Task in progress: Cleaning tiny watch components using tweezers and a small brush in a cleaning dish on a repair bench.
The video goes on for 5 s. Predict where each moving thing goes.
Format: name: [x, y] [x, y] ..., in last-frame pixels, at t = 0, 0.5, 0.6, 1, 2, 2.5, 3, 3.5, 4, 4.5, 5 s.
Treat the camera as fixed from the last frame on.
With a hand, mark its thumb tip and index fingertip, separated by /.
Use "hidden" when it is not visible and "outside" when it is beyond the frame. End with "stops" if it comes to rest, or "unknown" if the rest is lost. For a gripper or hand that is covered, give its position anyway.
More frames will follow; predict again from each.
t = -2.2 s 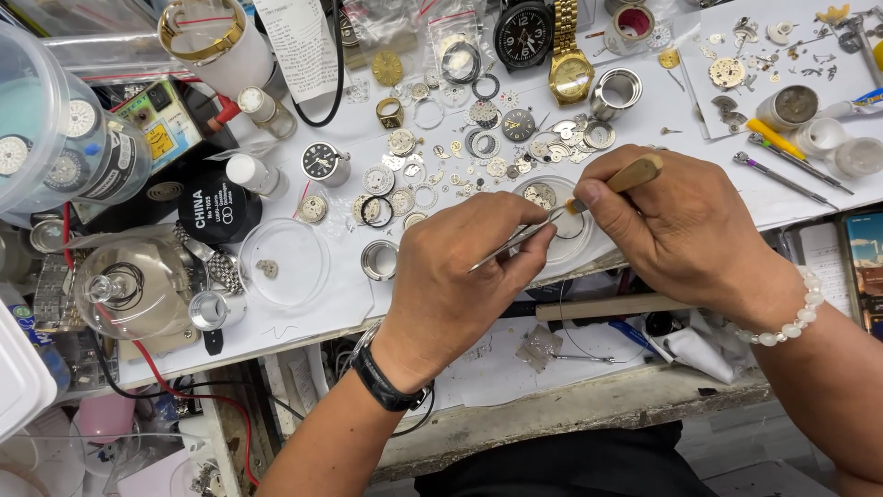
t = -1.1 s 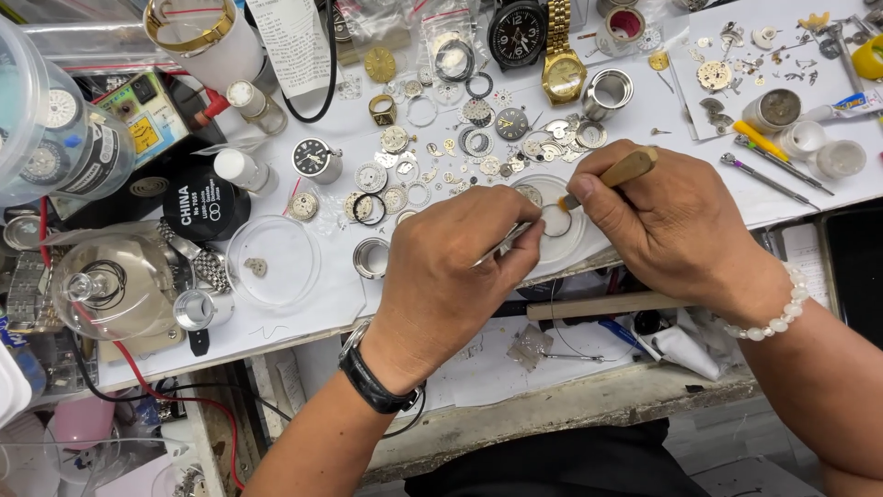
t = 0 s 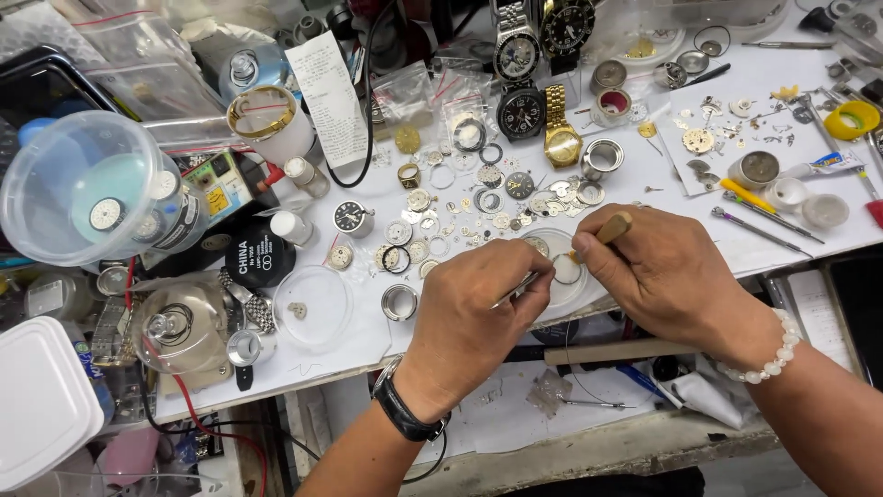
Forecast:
steel tweezers: [519, 287] [524, 286] [518, 285] [516, 283] [523, 283] [520, 274] [472, 333] [495, 324] [519, 338] [469, 334] [469, 326]
small wooden-handled brush: [603, 236] [608, 238] [609, 235] [605, 234] [607, 255] [655, 256] [637, 256] [643, 250] [651, 265] [631, 286] [633, 272]
round watch movement plate: [535, 247] [535, 247] [535, 247] [535, 247] hidden hidden [537, 243] [548, 238] [566, 245] [560, 239] [560, 239]
thin metal ring: [566, 269] [569, 269] [571, 265] [563, 261] [560, 264] [568, 250] [569, 236] stops
left hand: [542, 270]/[538, 282] [551, 263]/[545, 278] [551, 263]/[545, 275] [542, 260]/[539, 274] [539, 261]/[534, 278] [552, 260]/[542, 254] [505, 300]/[501, 294] [510, 295]/[520, 291] [537, 308]/[542, 307] [508, 308]/[496, 300] [509, 314]/[499, 298]
right hand: [581, 240]/[589, 251] [582, 244]/[594, 251] [582, 240]/[585, 242] [581, 240]/[588, 257] [578, 263]/[580, 258] [631, 249]/[613, 243] [606, 255]/[595, 245] [614, 241]/[606, 233] [621, 255]/[608, 250] [605, 280]/[592, 274] [604, 269]/[595, 261]

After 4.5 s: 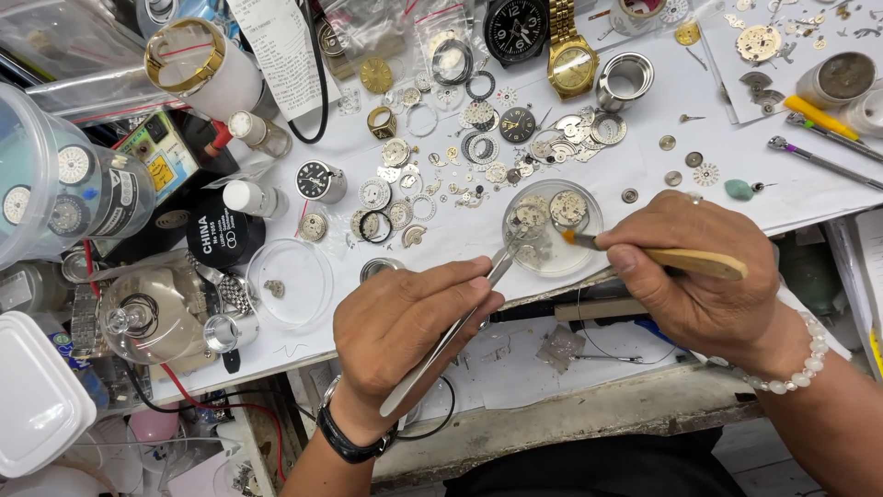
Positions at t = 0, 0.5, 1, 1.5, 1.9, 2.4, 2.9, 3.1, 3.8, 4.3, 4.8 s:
steel tweezers: [450, 329] [448, 320] [462, 303] [462, 313] [456, 291] [499, 290] [483, 276] [479, 268] [478, 323] [471, 321] [480, 311]
small wooden-handled brush: [654, 254] [658, 237] [672, 217] [674, 225] [680, 217] [682, 224] [713, 209] [690, 217] [638, 221] [644, 213] [644, 214]
left hand: [498, 292]/[481, 287] [499, 301]/[483, 286] [514, 286]/[497, 270] [512, 289]/[498, 277] [505, 263]/[492, 253] [551, 269]/[540, 261] [535, 244]/[527, 238] [529, 233]/[517, 227] [502, 284]/[506, 283] [498, 284]/[502, 279] [498, 278]/[508, 272]
right hand: [622, 247]/[606, 238] [620, 235]/[610, 222] [630, 213]/[622, 210] [629, 219]/[622, 224] [638, 209]/[631, 211] [629, 234]/[629, 224] [660, 203]/[658, 195] [643, 211]/[639, 203] [597, 220]/[593, 207] [605, 203]/[605, 199] [606, 204]/[607, 199]

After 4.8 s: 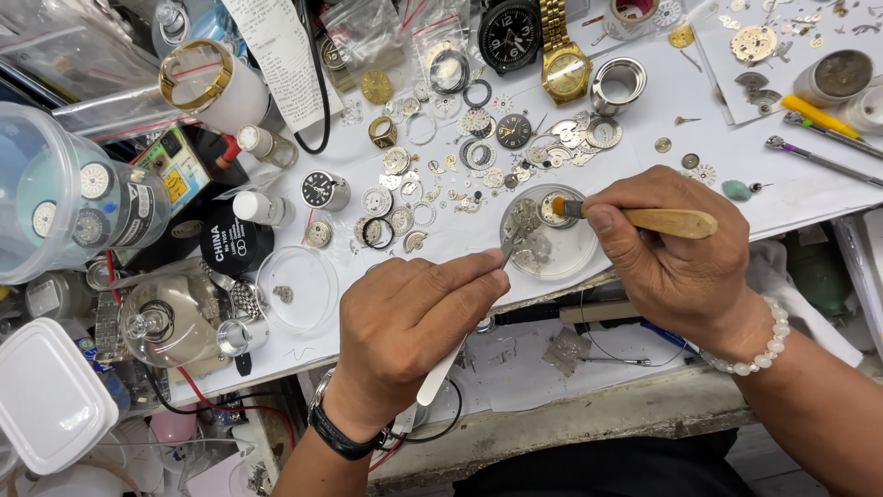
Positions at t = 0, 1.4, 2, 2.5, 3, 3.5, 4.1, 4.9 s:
steel tweezers: [472, 315] [480, 303] [474, 297] [436, 237] [428, 240] [458, 256] [436, 327] [458, 311]
small wooden-handled brush: [635, 217] [649, 209] [651, 209] [666, 208] [653, 215] [638, 218] [649, 224] [681, 216]
round watch movement plate: [556, 208] [547, 209] [546, 209] [545, 209] [547, 207] [548, 207] [538, 209] [538, 209]
left hand: [489, 282]/[499, 276] [518, 275]/[513, 270] [514, 271]/[512, 269] [489, 228]/[477, 215] [486, 229]/[467, 203] [506, 247]/[487, 224] [494, 305]/[470, 286] [509, 290]/[489, 279]
right hand: [597, 208]/[599, 203] [607, 204]/[611, 202] [611, 201]/[618, 202] [629, 199]/[624, 208] [609, 215]/[605, 208] [594, 217]/[597, 205] [603, 217]/[601, 219] [631, 215]/[628, 217]

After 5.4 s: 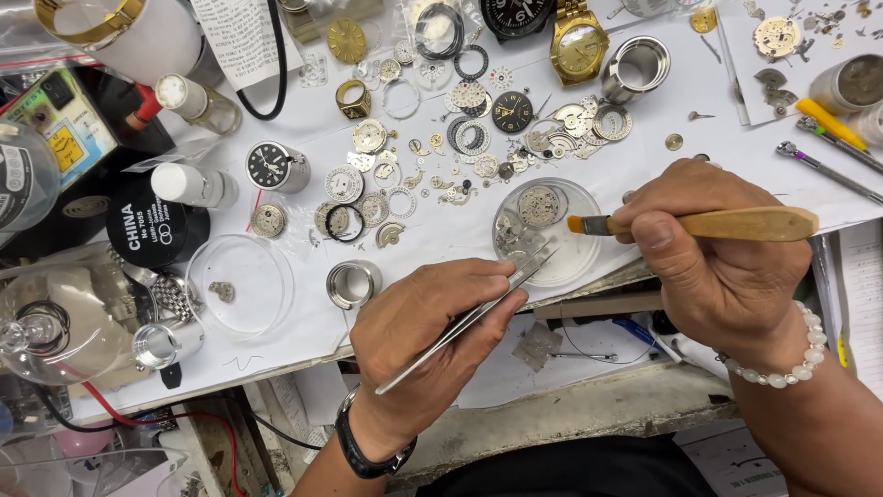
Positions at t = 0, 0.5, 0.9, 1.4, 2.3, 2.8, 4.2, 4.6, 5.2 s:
steel tweezers: [466, 319] [502, 350] [512, 349] [460, 313] [448, 279] [448, 281] [530, 349] [529, 347] [532, 342]
small wooden-handled brush: [693, 225] [669, 235] [690, 231] [705, 218] [649, 272] [661, 259] [657, 216] [654, 222] [690, 213]
left hand: [524, 299]/[502, 283] [520, 323]/[527, 321] [529, 334]/[529, 334] [513, 297]/[491, 276] [507, 262]/[490, 263] [508, 261]/[489, 263] [551, 320]/[530, 346] [549, 318]/[524, 349] [559, 316]/[544, 320]
right hand: [647, 214]/[630, 216] [624, 227]/[617, 236] [646, 220]/[625, 219] [663, 207]/[647, 216] [585, 280]/[592, 265] [608, 268]/[607, 255] [607, 228]/[599, 218] [613, 232]/[604, 229] [640, 213]/[630, 218]

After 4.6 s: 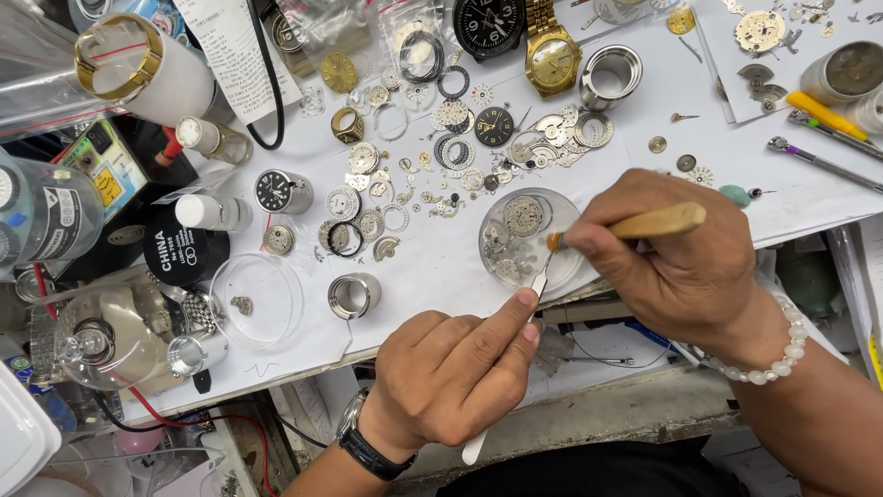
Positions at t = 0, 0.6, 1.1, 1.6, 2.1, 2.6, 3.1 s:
steel tweezers: [509, 353] [512, 349] [475, 334] [477, 335] [492, 310] [466, 345] [466, 348]
small wooden-handled brush: [628, 228] [663, 217] [673, 219] [699, 212] [719, 217] [679, 224] [653, 241]
left hand: [527, 325]/[505, 355] [538, 323]/[522, 327] [511, 310]/[486, 308] [516, 305]/[491, 306] [530, 277]/[513, 279] [507, 316]/[489, 318] [506, 317]/[489, 325]
right hand: [586, 240]/[583, 237] [613, 220]/[608, 224] [620, 214]/[620, 217] [652, 205]/[640, 214] [668, 205]/[653, 201] [630, 220]/[619, 218] [599, 250]/[592, 245]

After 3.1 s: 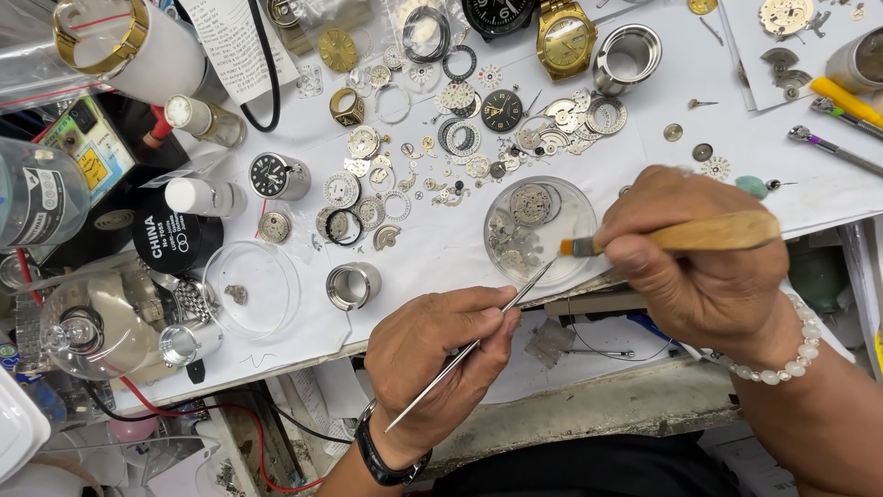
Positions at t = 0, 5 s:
steel tweezers: [470, 345] outside
left hand: [512, 313]/[495, 321] outside

